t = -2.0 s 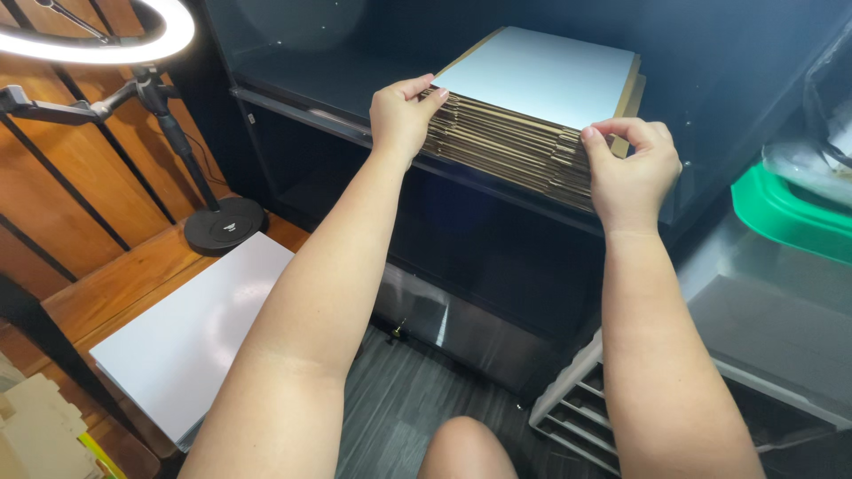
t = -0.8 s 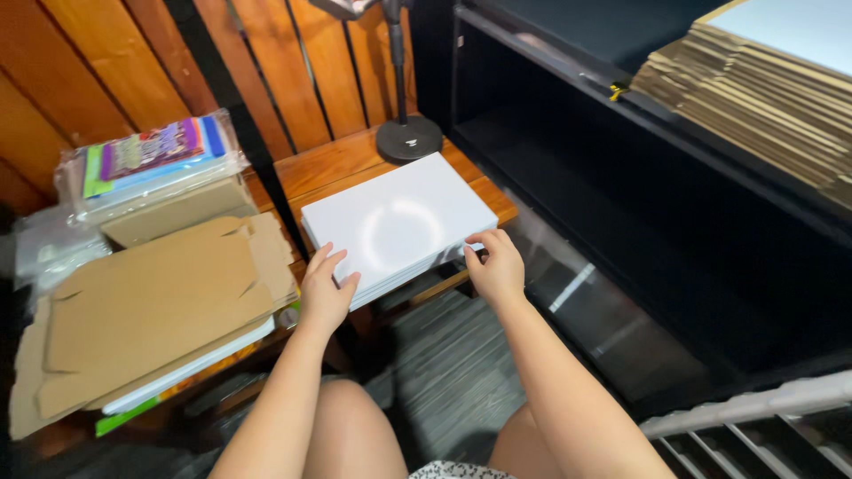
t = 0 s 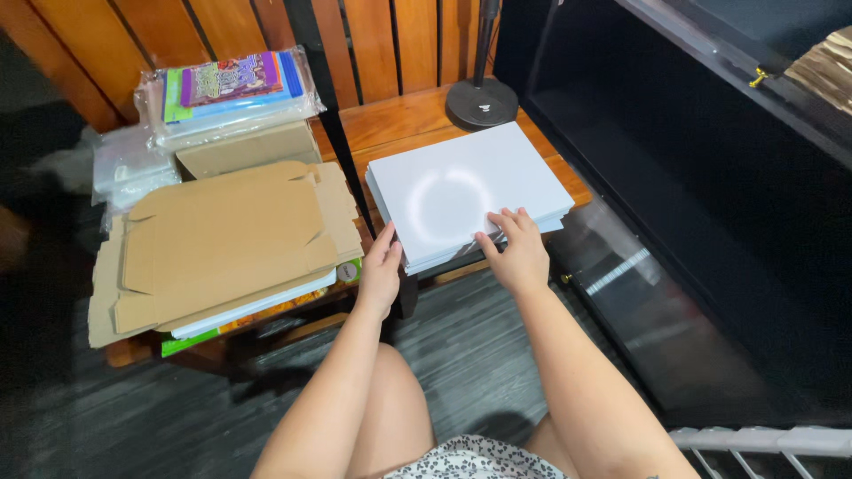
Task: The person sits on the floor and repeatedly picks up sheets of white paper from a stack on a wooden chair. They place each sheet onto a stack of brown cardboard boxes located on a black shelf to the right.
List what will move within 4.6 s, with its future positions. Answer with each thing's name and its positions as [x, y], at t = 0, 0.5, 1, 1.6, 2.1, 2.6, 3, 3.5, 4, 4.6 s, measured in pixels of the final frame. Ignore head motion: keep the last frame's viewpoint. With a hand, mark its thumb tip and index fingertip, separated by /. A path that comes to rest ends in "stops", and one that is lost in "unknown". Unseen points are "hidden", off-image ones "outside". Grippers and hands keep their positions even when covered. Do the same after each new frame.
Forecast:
glossy white paper sheet: [466, 190] [466, 190] [466, 190] [466, 190] [467, 190] [468, 184] [472, 182] [472, 183] [472, 187] [488, 197]
left hand: [398, 244]/[389, 225] [400, 248]/[390, 225] [397, 247]/[393, 224] [402, 253]/[394, 234] [404, 251]/[394, 236] [411, 238]/[400, 233] [412, 222]/[411, 227] [412, 231]/[410, 238] [415, 223]/[396, 217] [411, 217]/[383, 204]
right hand: [476, 237]/[489, 219] [476, 237]/[490, 219] [476, 236]/[491, 219] [475, 237]/[491, 219] [476, 238]/[490, 220] [477, 237]/[497, 226] [456, 232]/[448, 243] [440, 234]/[467, 242] [449, 247]/[474, 242] [525, 260]/[528, 239]

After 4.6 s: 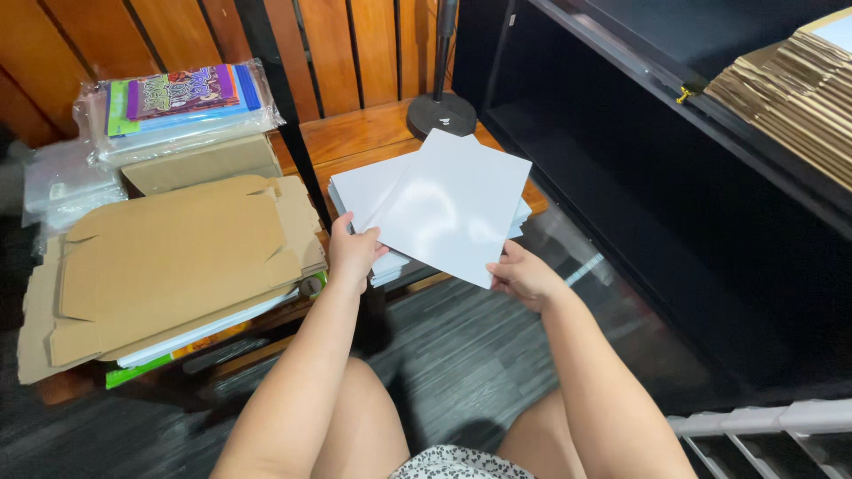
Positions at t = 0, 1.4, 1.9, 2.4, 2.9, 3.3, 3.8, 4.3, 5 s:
glossy white paper sheet: [450, 206] [472, 196] [473, 195] [539, 118] [733, 35] outside outside outside outside
left hand: [375, 228]/[347, 215] [410, 198]/[414, 188] [408, 191]/[413, 179] [442, 126]/[451, 107] [629, 22]/[631, 6] [758, 13]/outside [847, 4]/outside [828, 82]/outside outside
right hand: [487, 266]/[489, 246] [523, 240]/[536, 225] [521, 237]/[530, 216] [621, 180]/[635, 139] outside outside outside outside outside

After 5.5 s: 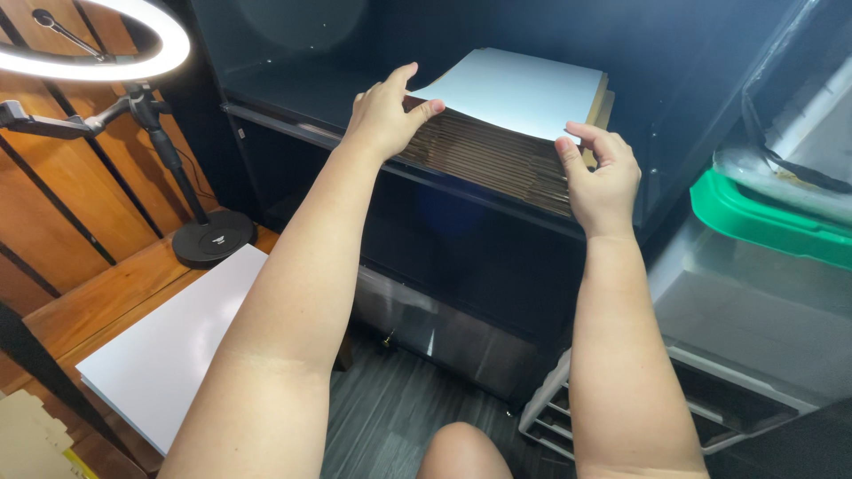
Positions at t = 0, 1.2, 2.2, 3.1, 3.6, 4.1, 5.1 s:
left hand: [441, 101]/[414, 63] [452, 107]/[422, 92] [433, 107]/[429, 88] [432, 108]/[430, 103] [412, 132]/[427, 106] [349, 225]/[341, 176] [177, 407]/[110, 410]
right hand: [561, 139]/[568, 129] [562, 133]/[567, 129] [559, 138]/[566, 129] [561, 139]/[568, 136] [569, 152]/[568, 143] [540, 191]/[536, 184] [235, 387]/[236, 359]

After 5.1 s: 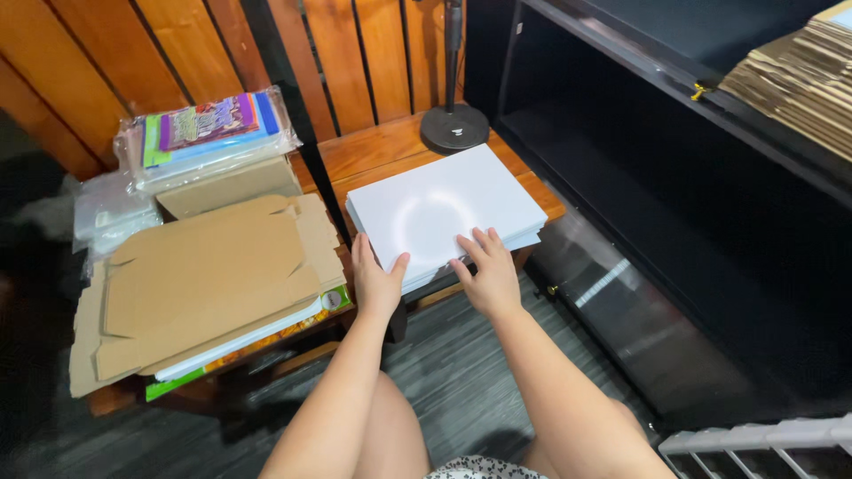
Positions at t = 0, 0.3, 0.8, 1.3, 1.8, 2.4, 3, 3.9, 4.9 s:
left hand: [405, 256]/[364, 235] [404, 255]/[362, 240] [409, 276]/[365, 246] [409, 272]/[374, 257] [402, 251]/[375, 259] [384, 243]/[365, 257] [380, 260]/[376, 261] [383, 268]/[381, 261] [387, 275]/[385, 266]
right hand: [451, 262]/[458, 240] [454, 261]/[459, 241] [455, 259]/[459, 239] [455, 259]/[459, 239] [455, 259]/[459, 240] [455, 261]/[459, 241] [423, 276]/[426, 260] [385, 282]/[407, 270] [387, 277]/[410, 269]

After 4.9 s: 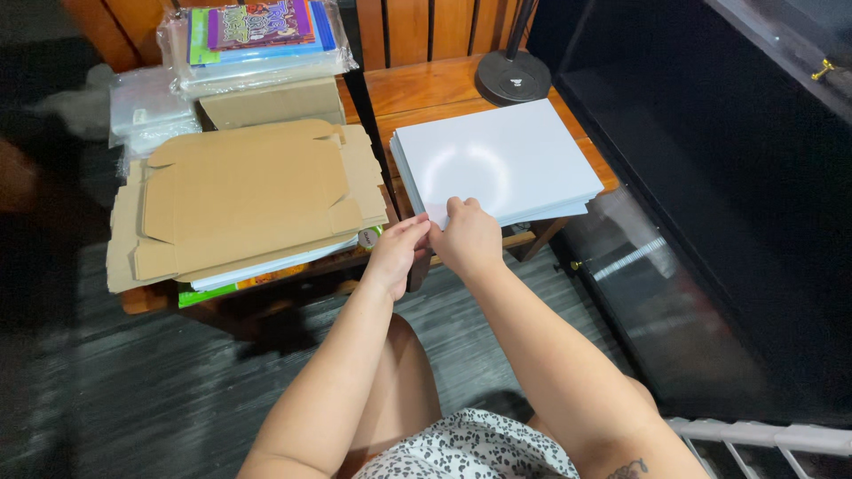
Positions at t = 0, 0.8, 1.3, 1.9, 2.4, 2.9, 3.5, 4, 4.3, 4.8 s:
glossy white paper sheet: [495, 162] [497, 163] [498, 159] [500, 157] [502, 169] [527, 190] [545, 189] [547, 195] [552, 191] [660, 111]
left hand: [431, 223]/[427, 213] [432, 238]/[434, 220] [443, 197]/[439, 200] [449, 195]/[450, 201] [444, 191]/[439, 182] [448, 192]/[441, 180] [472, 189]/[474, 182] [473, 237]/[464, 219] [481, 225]/[472, 201] [531, 182]/[527, 132]
right hand: [431, 224]/[455, 221] [437, 219]/[455, 213] [452, 219]/[470, 240] [462, 201]/[469, 212] [472, 230]/[482, 227] [557, 266]/[555, 257] [602, 254]/[605, 240] [591, 276]/[604, 258] [601, 267]/[615, 247] [710, 238]/[746, 203]

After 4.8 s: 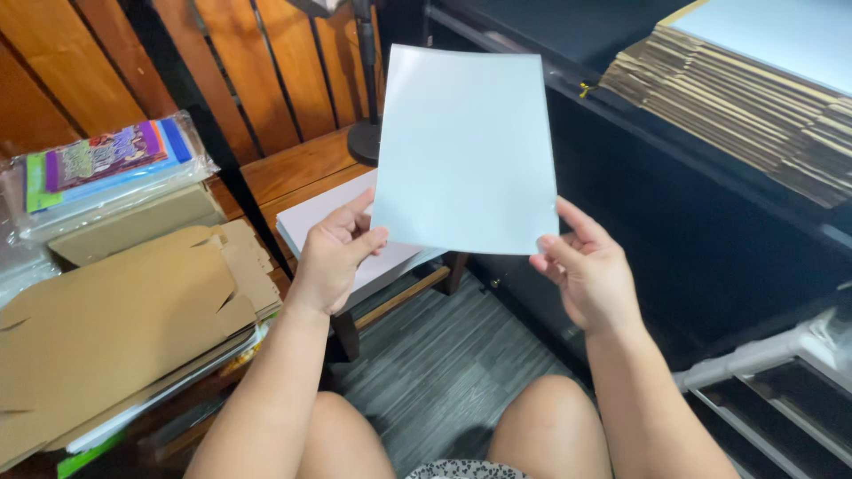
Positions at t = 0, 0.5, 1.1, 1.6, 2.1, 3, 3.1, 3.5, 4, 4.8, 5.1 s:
glossy white paper sheet: [466, 150] [681, 47] outside outside [846, 17] outside stops
left hand: [386, 233]/[371, 191] [540, 87]/[540, 33] [687, 18]/outside [711, 1]/outside [703, 9]/outside [699, 28]/[700, 13] [694, 30]/[699, 24] [669, 68]/[693, 23] [517, 216]/[515, 186] [343, 288]/[307, 275] [345, 288]/[310, 273]
right hand: [541, 238]/[558, 203] [767, 130]/[805, 83] outside outside outside outside outside outside [737, 191]/[741, 187] [419, 275]/[422, 261] [388, 283]/[395, 258]

